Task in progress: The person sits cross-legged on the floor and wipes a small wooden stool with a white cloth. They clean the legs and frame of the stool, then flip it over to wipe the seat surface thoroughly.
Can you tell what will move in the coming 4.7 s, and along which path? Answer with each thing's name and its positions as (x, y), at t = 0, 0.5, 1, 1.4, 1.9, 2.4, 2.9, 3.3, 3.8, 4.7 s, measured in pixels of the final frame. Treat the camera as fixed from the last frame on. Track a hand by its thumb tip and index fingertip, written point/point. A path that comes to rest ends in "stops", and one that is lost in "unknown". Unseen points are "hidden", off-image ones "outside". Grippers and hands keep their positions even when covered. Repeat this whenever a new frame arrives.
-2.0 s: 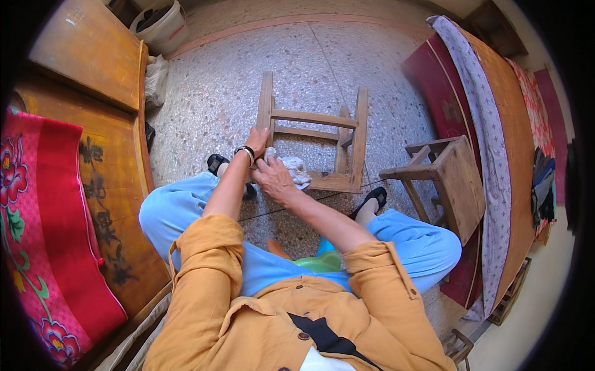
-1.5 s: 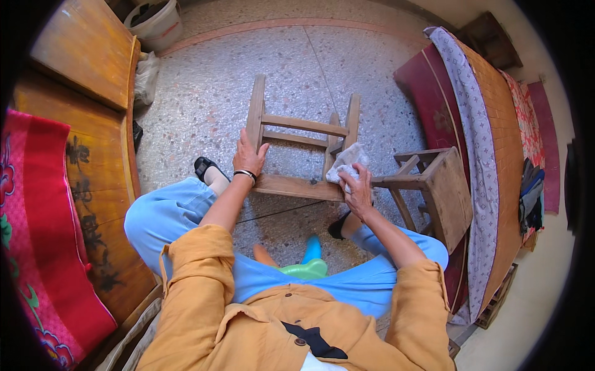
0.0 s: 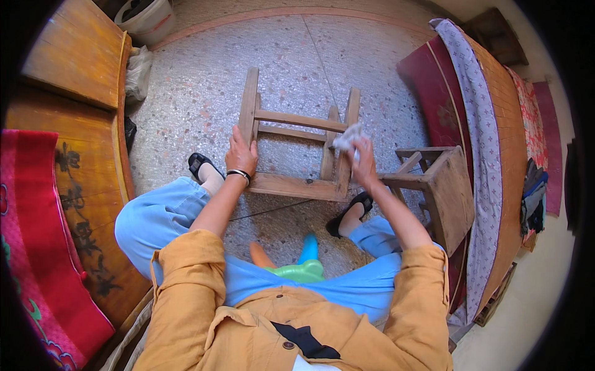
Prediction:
white cloth: (349, 139) (321, 181) (244, 147) (250, 109) (246, 111) (241, 130) (238, 130) (237, 102) (318, 123) (295, 118)
left hand: (253, 142)/(233, 125) (333, 188)/(326, 149) (252, 169)/(238, 139) (251, 117)/(241, 99) (245, 125)/(243, 108) (237, 142)/(235, 123) (232, 144)/(235, 124) (229, 110)/(237, 93) (330, 137)/(341, 130) (296, 132)/(305, 129)
right hand: (350, 152)/(351, 144) (345, 162)/(332, 157) (325, 162)/(347, 145) (328, 165)/(348, 147) (326, 167)/(346, 147) (326, 166)/(344, 147) (326, 166)/(344, 147) (326, 164)/(344, 145) (331, 167)/(356, 151) (330, 166)/(354, 150)

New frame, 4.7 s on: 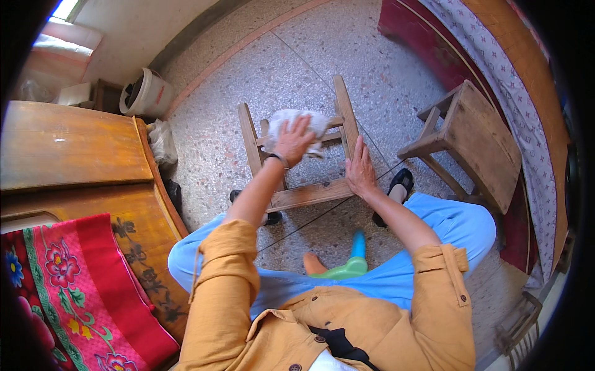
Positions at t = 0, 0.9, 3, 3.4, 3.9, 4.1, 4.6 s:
white cloth: (297, 130) (269, 136) (266, 178) (256, 129) (266, 190) (253, 151) (316, 130)
left hand: (303, 142)/(310, 136) (267, 151)/(273, 145) (266, 197)/(270, 181) (258, 137)/(255, 123) (266, 199)/(267, 186) (253, 157)/(251, 150) (333, 142)/(337, 122)

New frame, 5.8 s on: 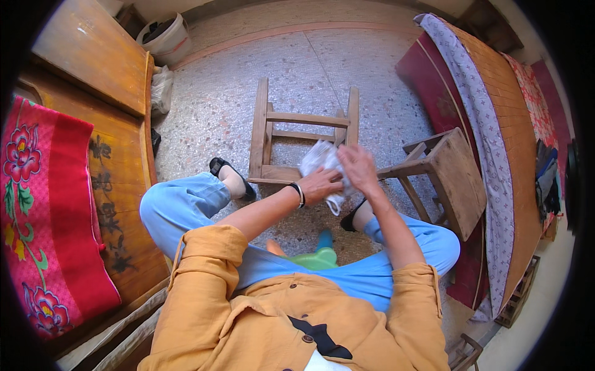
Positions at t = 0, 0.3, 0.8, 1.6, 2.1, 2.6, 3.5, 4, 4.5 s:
white cloth: (324, 167) (323, 178) (341, 172) (360, 170) (288, 122) (355, 131) (337, 184) (364, 170) (351, 144)
left hand: (327, 198)/(342, 190) (291, 152)/(298, 149) (266, 153)/(263, 128) (267, 154)/(263, 128) (266, 154)/(262, 128) (269, 151)/(267, 126) (265, 154)/(262, 128) (267, 153)/(262, 127) (264, 151)/(248, 130)
right hand: (339, 154)/(342, 150) (313, 188)/(316, 165) (348, 170)/(351, 158) (364, 164)/(364, 156) (289, 130)/(280, 117) (359, 125)/(361, 111) (345, 185)/(338, 179) (366, 164)/(365, 160) (350, 136)/(353, 127)

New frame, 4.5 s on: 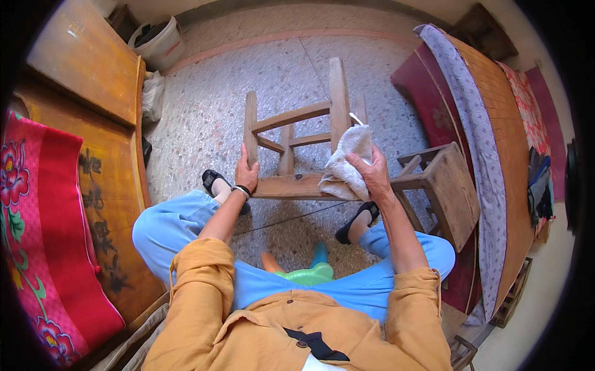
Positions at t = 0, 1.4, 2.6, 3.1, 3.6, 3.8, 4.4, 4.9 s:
white cloth: (349, 163) (259, 109) (328, 88) (331, 192) (327, 93) (328, 143) (322, 105) (319, 138)
left hand: (257, 164)/(240, 143) (253, 127)/(260, 120) (279, 120)/(257, 99) (278, 121)/(257, 100) (277, 118)/(257, 98) (276, 119)/(256, 100) (277, 119)/(257, 98) (271, 112)/(257, 98)
right hand: (348, 155)/(351, 144) (250, 113)/(249, 101) (341, 87)/(333, 69) (346, 201)/(332, 184) (337, 89)/(333, 74) (346, 144)/(335, 126) (332, 102)/(325, 87) (319, 135)/(304, 126)

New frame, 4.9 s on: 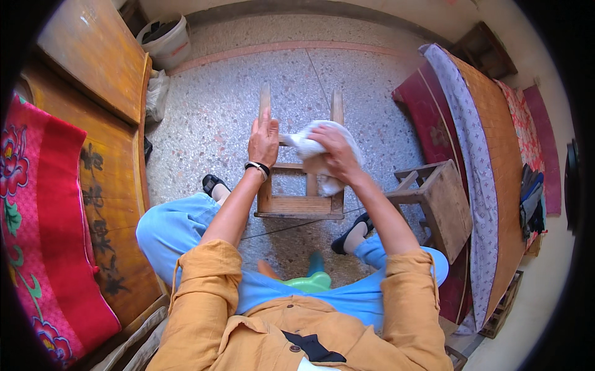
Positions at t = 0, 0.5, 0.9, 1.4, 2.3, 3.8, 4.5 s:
white cloth: (324, 150) (282, 197) (301, 208) (280, 201) (321, 134) (330, 137) (331, 171)
left hand: (279, 122)/(265, 107) (272, 127)/(255, 113) (280, 135)/(255, 112) (264, 131)/(254, 117) (258, 131)/(251, 117) (288, 146)/(267, 110) (287, 146)/(273, 117)
right hand: (324, 147)/(311, 138) (270, 212)/(258, 208) (294, 223)/(288, 217) (269, 222)/(255, 209) (308, 125)/(309, 111) (334, 127)/(339, 109) (333, 165)/(339, 143)

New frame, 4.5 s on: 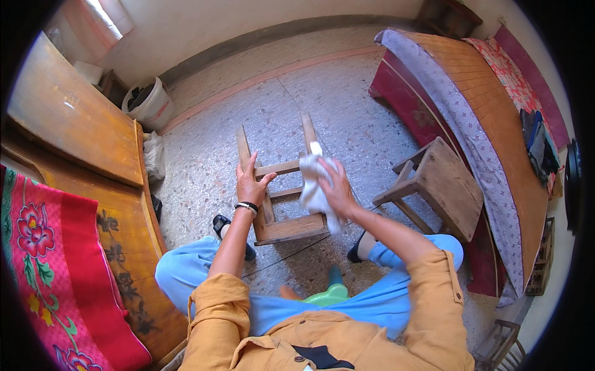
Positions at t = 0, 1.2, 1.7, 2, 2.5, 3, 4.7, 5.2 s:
small wooden stool: (286, 192) (284, 177) (287, 185) (288, 187) (286, 190) stops
white cloth: (320, 187) (292, 219) (282, 224) (297, 222) (250, 218) (245, 152) (250, 165) (257, 234)
left hand: (275, 175)/(255, 152) (267, 207)/(272, 190) (310, 235)/(313, 226) (328, 232)/(329, 222) (250, 207)/(247, 197) (243, 130)/(235, 128) (247, 153)/(242, 148) (256, 225)/(249, 216)
right hand: (320, 181)/(320, 159) (329, 196)/(323, 179) (339, 184)/(329, 178) (347, 192)/(325, 189) (312, 189)/(328, 174) stops

